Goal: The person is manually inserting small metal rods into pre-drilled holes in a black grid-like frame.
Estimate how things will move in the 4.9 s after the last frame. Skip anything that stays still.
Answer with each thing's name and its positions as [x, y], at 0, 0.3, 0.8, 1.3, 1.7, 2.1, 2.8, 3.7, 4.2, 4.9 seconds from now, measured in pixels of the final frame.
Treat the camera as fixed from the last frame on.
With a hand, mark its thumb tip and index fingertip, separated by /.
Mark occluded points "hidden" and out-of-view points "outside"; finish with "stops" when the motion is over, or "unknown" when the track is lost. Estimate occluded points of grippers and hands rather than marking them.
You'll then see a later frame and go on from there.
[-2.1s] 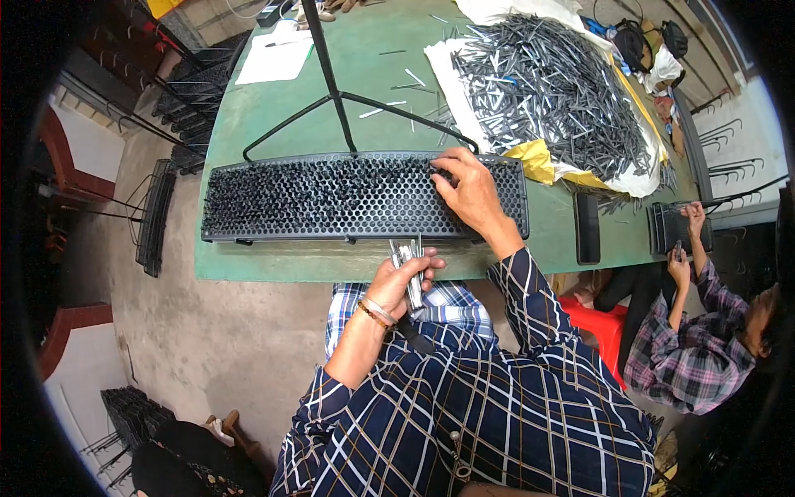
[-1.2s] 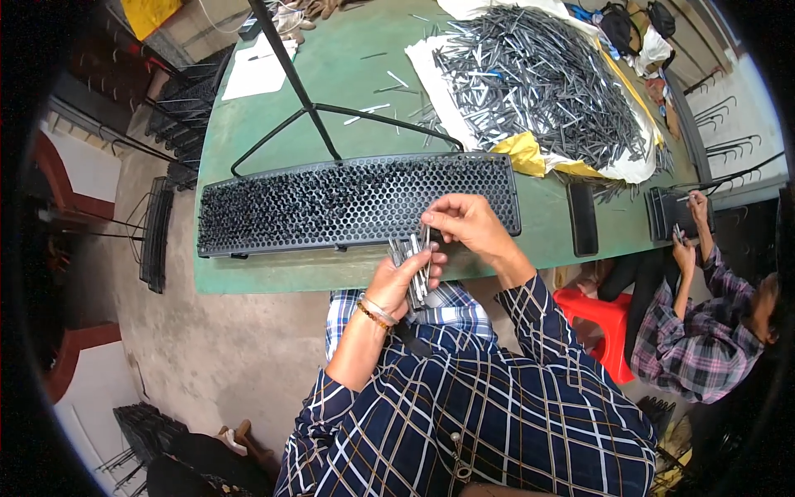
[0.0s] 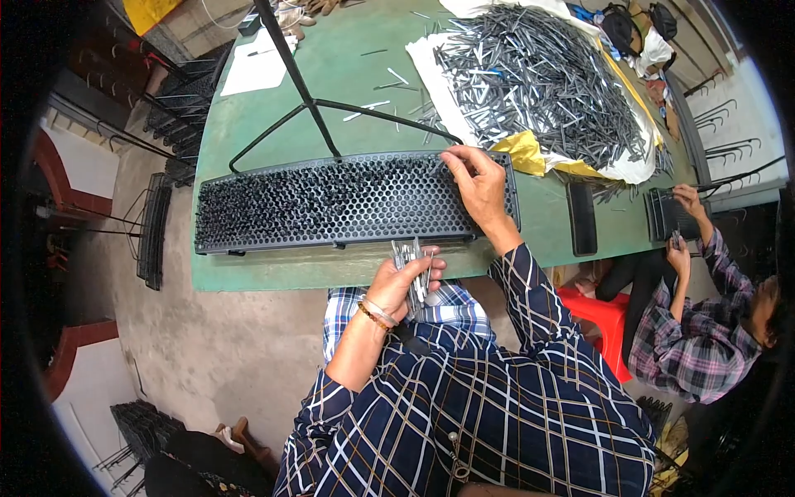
left hand: [429, 259]/[435, 250] [428, 260]/[435, 250] [428, 260]/[435, 251] [428, 260]/[433, 251] [418, 254]/[424, 242] [423, 253]/[422, 238] [428, 259]/[434, 249] stops
right hand: [448, 158]/[450, 152] [446, 160]/[447, 154] [438, 173]/[439, 164] [438, 171]/[439, 164] [424, 220]/[424, 216] [423, 247]/[420, 246] [463, 158]/[462, 155] [461, 160]/[460, 156] [456, 170]/[457, 164] [443, 199]/[440, 193]

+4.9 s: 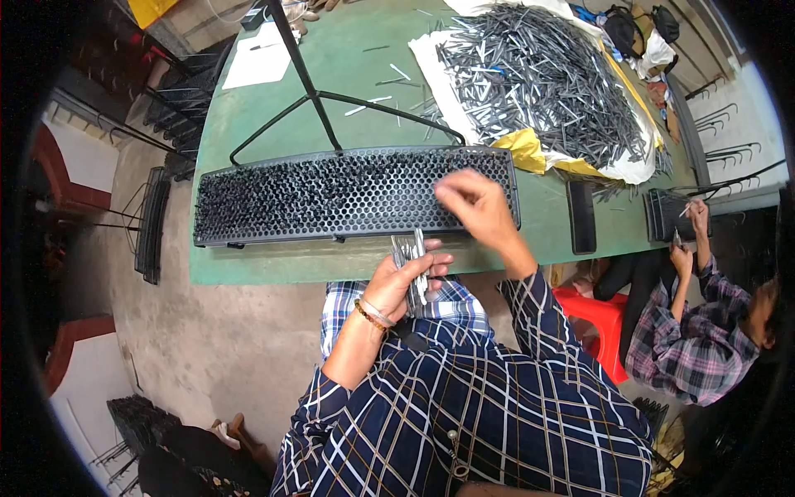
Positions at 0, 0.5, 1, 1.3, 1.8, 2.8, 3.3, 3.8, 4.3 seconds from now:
bundle of small metal rods: [412, 262] [415, 261] [413, 254] [416, 254] [415, 256] [417, 249] [430, 258] stops
small metal rod: hidden [435, 237] [443, 220] [468, 171] [470, 158] hidden hidden hidden hidden
left hand: [431, 256]/[437, 244] [436, 253]/[444, 246] [429, 239]/[434, 240] [434, 240]/[439, 240] [432, 244]/[438, 244] [435, 235]/[442, 231] [451, 246]/[458, 242] [447, 249]/[452, 244] [451, 253]/[457, 247]
right hand: [444, 193]/[441, 188] [440, 221]/[433, 220] [454, 201]/[449, 201] [487, 158]/[482, 157] [479, 156]/[476, 153] [444, 219]/[438, 213] [486, 160]/[485, 157] [483, 161]/[484, 155] [484, 161]/[487, 145]

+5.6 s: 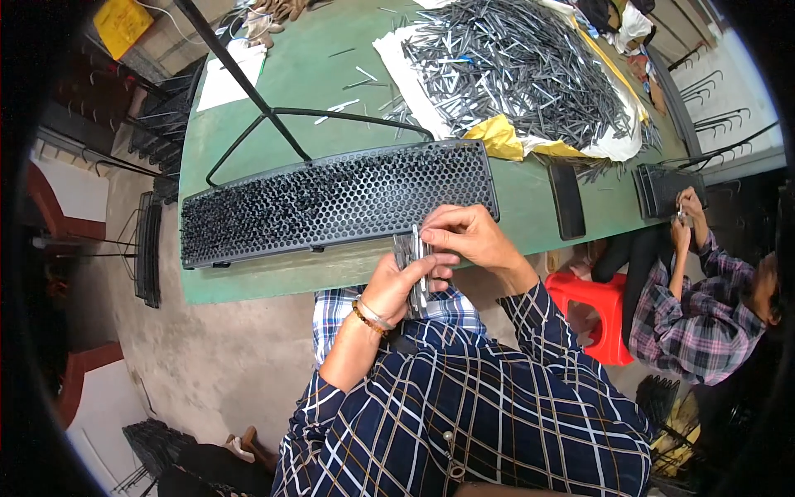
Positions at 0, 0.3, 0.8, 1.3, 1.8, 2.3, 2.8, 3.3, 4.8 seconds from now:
bundle of small metal rods: [412, 260] [411, 259] [416, 258] [415, 261] [403, 259] [372, 261] [369, 265] [352, 272] [361, 266]
small metal rod: [424, 246] [448, 195] hidden hidden hidden hidden hidden hidden hidden
small metal rod: hidden hidden hidden hidden [407, 234] [378, 206] [367, 181] hidden hidden
left hand: [433, 256]/[442, 244] [430, 249]/[439, 242] [435, 249]/[442, 242] [431, 250]/[438, 245] [419, 246]/[429, 239] [387, 250]/[398, 242] [365, 237]/[387, 242] [348, 245]/[365, 249] [356, 242]/[374, 241]
right hand: [428, 233]/[423, 231] [460, 178]/[455, 176] [470, 152]/[468, 143] [464, 162]/[464, 153] [421, 211]/[417, 205] [387, 181]/[386, 182] [374, 174]/[373, 165] [368, 241]/[358, 215] [379, 187]/[362, 172]

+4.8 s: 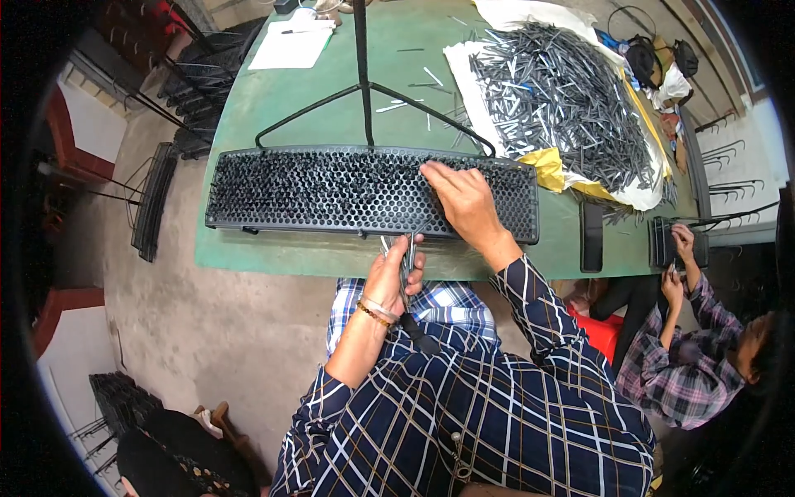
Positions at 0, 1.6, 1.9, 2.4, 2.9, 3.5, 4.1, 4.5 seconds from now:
small metal rod: hidden [416, 218] [413, 171] hidden hidden hidden hidden hidden
left hand: [402, 237]/[418, 239] [419, 248]/[428, 244] [417, 248]/[426, 243] unknown
right hand: [438, 188]/[426, 169] [418, 197]/[416, 198] [418, 165]/[419, 160] [417, 170]/[418, 165] [415, 182]/[416, 177] [412, 188]/[413, 179] [406, 172]/[406, 167] [395, 181]/[396, 173]

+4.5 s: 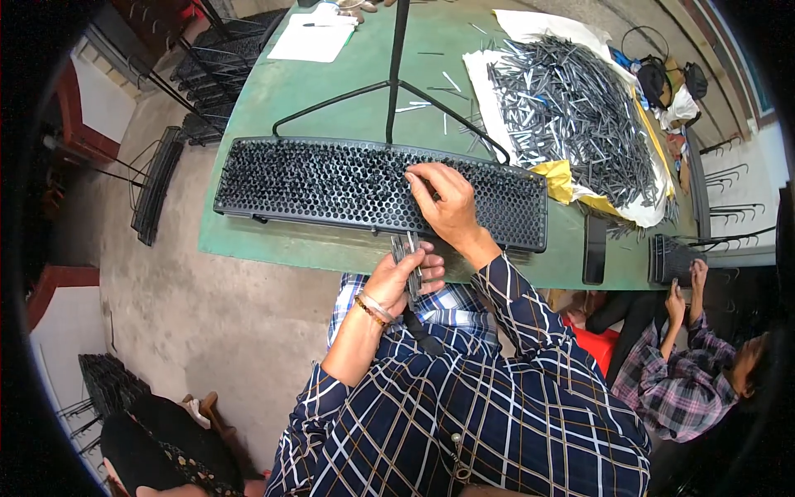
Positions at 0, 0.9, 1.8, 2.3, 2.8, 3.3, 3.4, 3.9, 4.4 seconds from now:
right hand: [414, 179]/[416, 172] [407, 215]/[410, 213] [422, 173]/[422, 167] [426, 177]/[426, 171] [414, 188]/[417, 180] [412, 193]/[407, 172] [416, 193]/[409, 170] [425, 195]/[409, 177] [425, 217]/[427, 220]

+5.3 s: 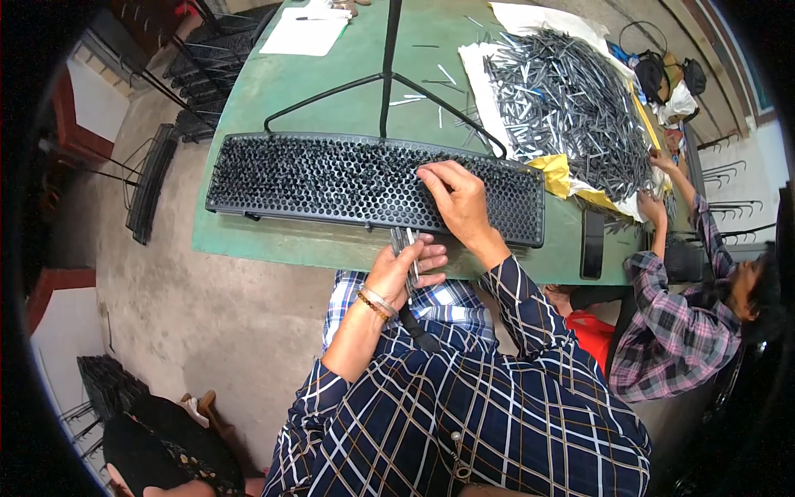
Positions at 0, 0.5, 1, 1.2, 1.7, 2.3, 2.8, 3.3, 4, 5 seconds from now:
left hand: [422, 242]/[432, 239] [421, 242]/[430, 239] [420, 243]/[430, 238] [419, 243]/[429, 238] [418, 242]/[428, 237] [416, 240]/[427, 235] [411, 246]/[420, 241] [403, 242]/[414, 242] [423, 238]/[427, 228] [405, 239]/[414, 233]
right hand: [425, 176]/[424, 169] [421, 190]/[420, 178] [419, 183]/[421, 174] [422, 181]/[421, 173] [424, 185]/[419, 177] [406, 217]/[409, 218] [402, 167]/[404, 162] [393, 184]/[395, 177] [448, 203]/[417, 200] [410, 174]/[410, 165]

